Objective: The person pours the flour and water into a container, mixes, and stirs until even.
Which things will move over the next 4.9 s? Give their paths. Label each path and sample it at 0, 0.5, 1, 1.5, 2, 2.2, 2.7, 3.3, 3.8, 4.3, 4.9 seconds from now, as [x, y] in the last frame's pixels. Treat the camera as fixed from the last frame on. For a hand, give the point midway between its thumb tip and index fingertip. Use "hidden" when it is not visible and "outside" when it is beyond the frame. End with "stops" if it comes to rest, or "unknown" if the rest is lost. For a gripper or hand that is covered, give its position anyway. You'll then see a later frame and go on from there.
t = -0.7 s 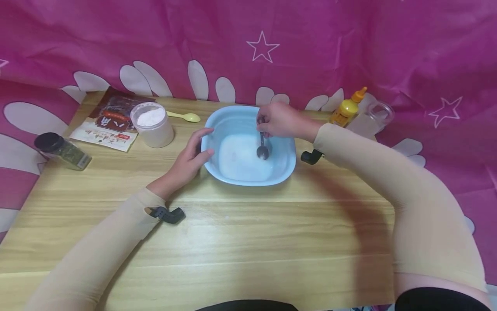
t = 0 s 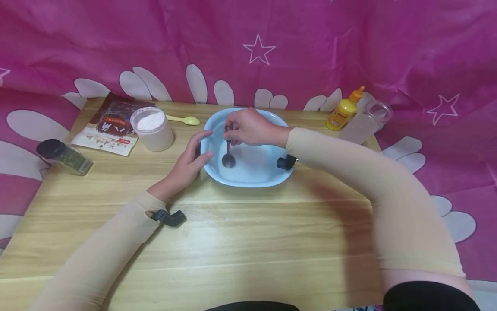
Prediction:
metal spoon: [229, 149] [248, 128] [250, 159] [248, 132] [246, 141] [254, 135] [248, 138] [252, 140] [254, 138] [238, 155] [238, 158]
right hand: [220, 136] [239, 114] [240, 144] [240, 119] [239, 127] [247, 122] [241, 125] [245, 128] [246, 126] [229, 140] [228, 141]

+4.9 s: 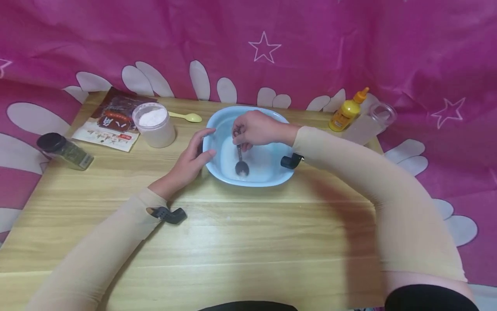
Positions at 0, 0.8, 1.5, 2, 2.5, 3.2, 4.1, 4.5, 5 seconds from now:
metal spoon: [240, 156] [256, 149] [256, 138] [245, 131] [243, 136] [246, 131] [259, 153] [256, 138] [245, 147]
right hand: [231, 139] [244, 135] [243, 125] [238, 117] [236, 121] [238, 116] [246, 137] [246, 125] [236, 132]

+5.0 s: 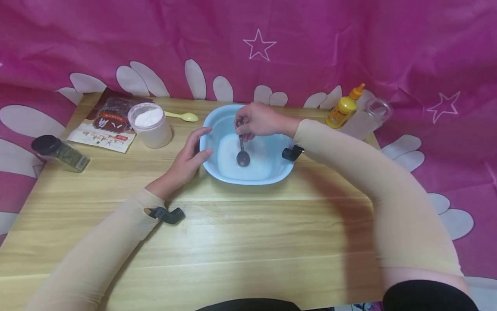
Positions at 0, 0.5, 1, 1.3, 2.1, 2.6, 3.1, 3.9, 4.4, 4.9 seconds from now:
metal spoon: [241, 146] [254, 153] [251, 141] [239, 155] [236, 139] [241, 161] [233, 127] [243, 156] [254, 129] [251, 131]
right hand: [233, 131] [240, 139] [238, 128] [227, 139] [227, 125] [227, 145] [227, 113] [234, 141] [246, 114] [245, 118]

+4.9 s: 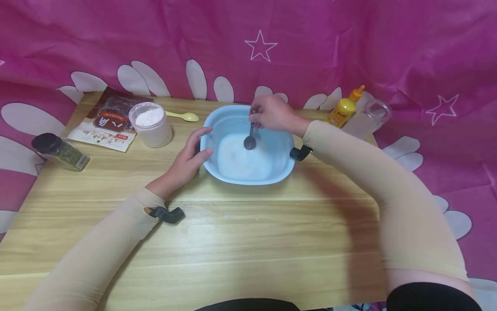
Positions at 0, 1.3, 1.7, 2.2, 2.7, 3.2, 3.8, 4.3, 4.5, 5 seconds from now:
metal spoon: [252, 131] [255, 142] [255, 144] [246, 153] [250, 145] [254, 134] [259, 134] [256, 138] [256, 152] [259, 141]
right hand: [245, 118] [246, 126] [246, 127] [236, 137] [240, 130] [245, 121] [249, 122] [247, 125] [244, 135] [247, 126]

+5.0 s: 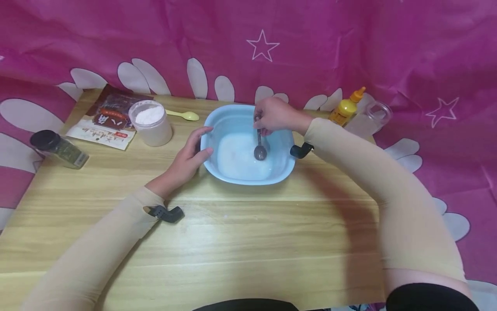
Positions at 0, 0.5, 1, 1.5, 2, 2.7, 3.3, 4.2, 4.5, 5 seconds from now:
metal spoon: [259, 141] [254, 135] [253, 136] [254, 136] [256, 135] [262, 144] [257, 152] [238, 156] [235, 131] [257, 125]
right hand: [247, 126] [245, 121] [244, 122] [245, 122] [247, 122] [250, 129] [246, 135] [229, 141] [231, 119] [254, 114]

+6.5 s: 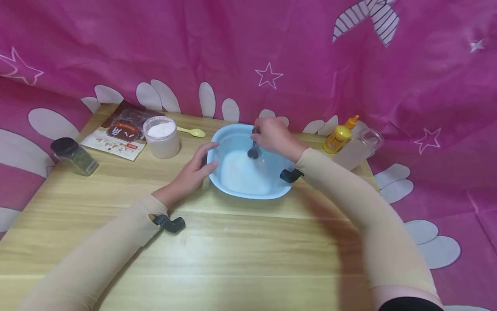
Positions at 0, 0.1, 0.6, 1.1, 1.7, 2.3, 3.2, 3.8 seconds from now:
metal spoon: [255, 144] [250, 145] [241, 161] [257, 168] [259, 147] [243, 168] [252, 146] [248, 171]
right hand: [247, 137] [242, 137] [235, 153] [253, 158] [254, 138] [239, 159] [246, 137] [244, 162]

